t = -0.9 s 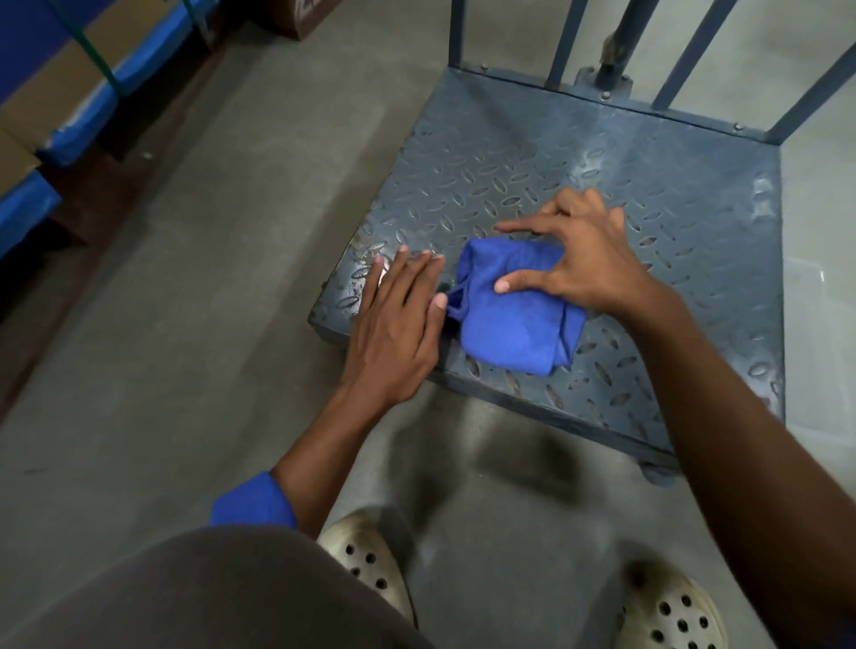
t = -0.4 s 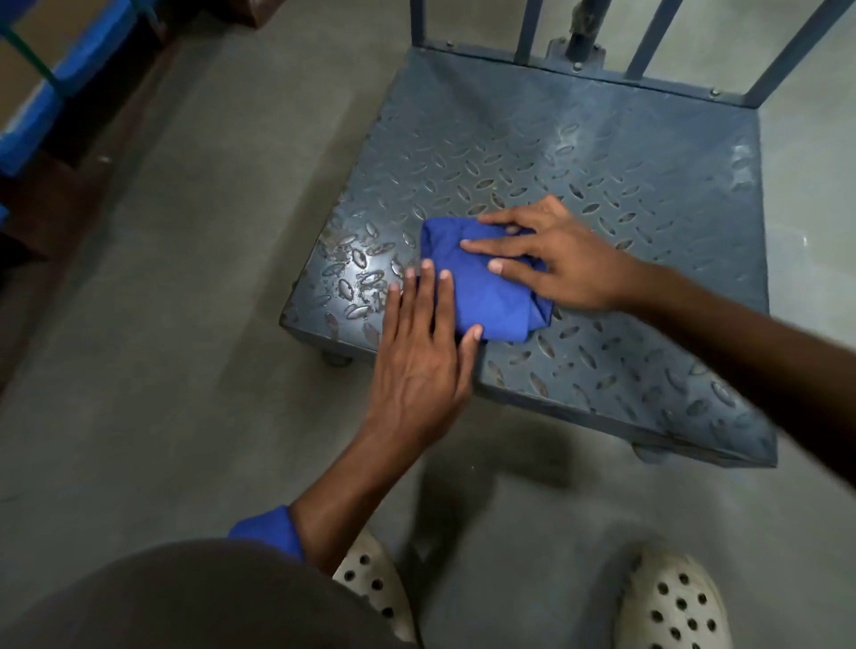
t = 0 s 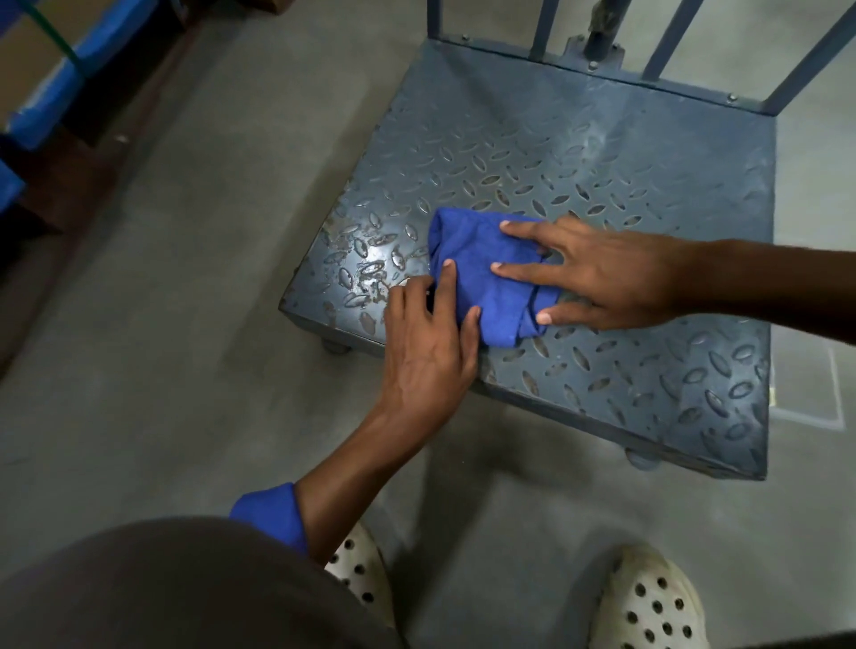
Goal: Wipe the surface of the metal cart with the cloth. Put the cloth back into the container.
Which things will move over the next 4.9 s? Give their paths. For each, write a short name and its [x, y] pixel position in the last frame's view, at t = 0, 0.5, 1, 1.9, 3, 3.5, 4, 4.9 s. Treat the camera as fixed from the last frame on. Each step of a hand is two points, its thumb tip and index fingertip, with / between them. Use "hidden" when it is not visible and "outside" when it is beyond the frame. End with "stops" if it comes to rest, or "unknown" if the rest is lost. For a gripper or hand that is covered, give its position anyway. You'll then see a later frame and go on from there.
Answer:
blue folded cloth: [490, 274] [489, 275] [489, 276] [769, 288] [763, 334] [763, 330] [754, 332] [779, 340]
left hand: [465, 299]/[437, 262] [452, 310]/[457, 280] [468, 345]/[480, 286] [698, 343]/[753, 301] [762, 438]/[763, 359] [750, 436]/[752, 368] [723, 437]/[748, 364] [743, 440]/[758, 365]
right hand: [534, 307]/[498, 256] [549, 299]/[502, 261] [518, 255]/[457, 253] [811, 266]/[783, 257] [799, 330]/[771, 320] [784, 307]/[776, 322] [739, 324]/[757, 317] [786, 363]/[813, 322]

